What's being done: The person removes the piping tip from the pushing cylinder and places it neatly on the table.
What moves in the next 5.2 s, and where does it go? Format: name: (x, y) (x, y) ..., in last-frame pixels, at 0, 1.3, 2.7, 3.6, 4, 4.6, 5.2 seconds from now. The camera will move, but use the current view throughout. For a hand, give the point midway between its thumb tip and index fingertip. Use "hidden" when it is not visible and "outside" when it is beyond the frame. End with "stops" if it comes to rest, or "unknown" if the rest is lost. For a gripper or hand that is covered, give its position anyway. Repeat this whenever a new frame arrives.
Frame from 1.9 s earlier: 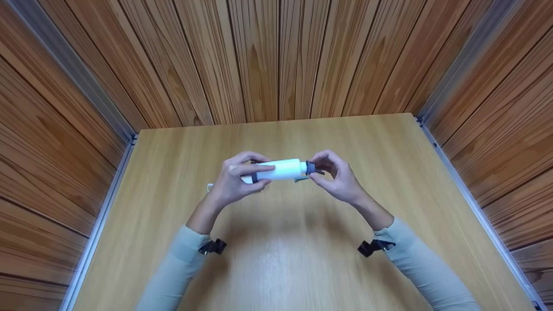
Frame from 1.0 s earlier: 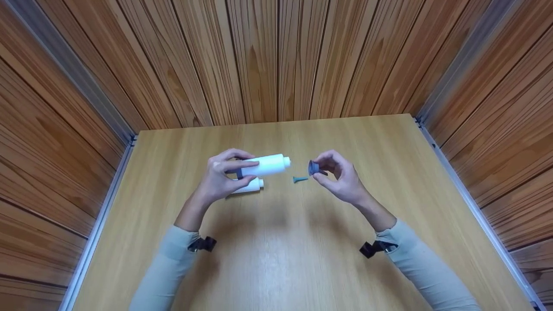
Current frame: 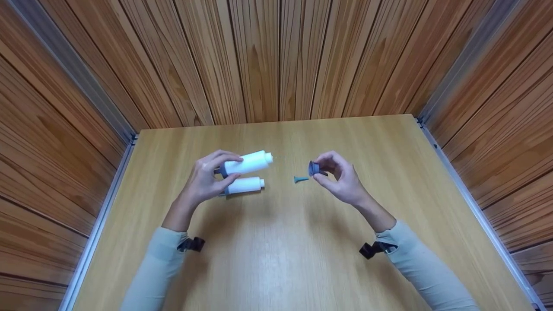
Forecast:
white piping cylinder with purple collar: (245, 163) (244, 199) (245, 205) stops
purple screw ring: (314, 168) (312, 172) (311, 171) (312, 171) (310, 172) (301, 173) (293, 173)
left hand: (245, 169) (245, 202) (245, 208) (241, 194) (246, 185) (262, 176) (274, 172)
right hand: (319, 170) (317, 173) (316, 172) (316, 173) (314, 174) (307, 175) (298, 174)

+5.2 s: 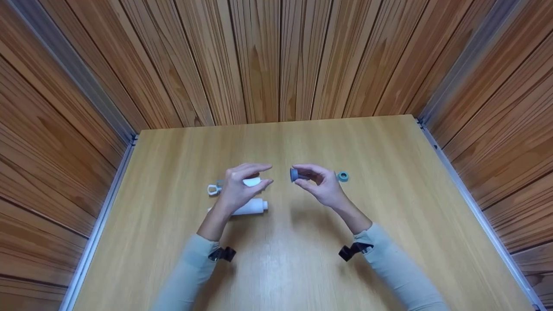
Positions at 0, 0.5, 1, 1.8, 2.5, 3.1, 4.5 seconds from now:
purple piping tip: hidden hidden hidden (292, 174) (292, 175) (282, 176) (285, 177)
left hand: (275, 173) (285, 174) (291, 174) (286, 172) (288, 174) (289, 177) (293, 178)

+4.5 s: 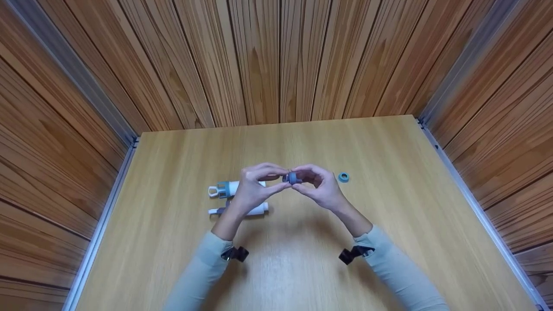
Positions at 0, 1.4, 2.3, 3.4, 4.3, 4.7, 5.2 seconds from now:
purple screw ring: (292, 178) (311, 169) (335, 168) (346, 182) (348, 192) (347, 196) (347, 198)
purple piping tip: (285, 178) (292, 178) (305, 170) (312, 184) (309, 200) stops
left hand: (293, 179) (290, 180) (302, 173) (310, 186) (308, 203) stops
right hand: (296, 179) (314, 172) (339, 170) (351, 183) (352, 195) stops

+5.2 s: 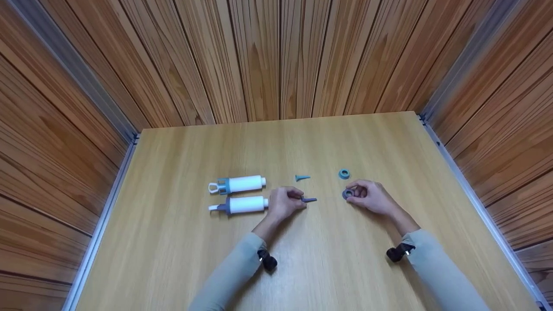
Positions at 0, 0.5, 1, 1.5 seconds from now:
left hand: (309, 202) (309, 196) (306, 188) (288, 183)
right hand: (351, 195) (352, 189) (350, 179) (354, 175)

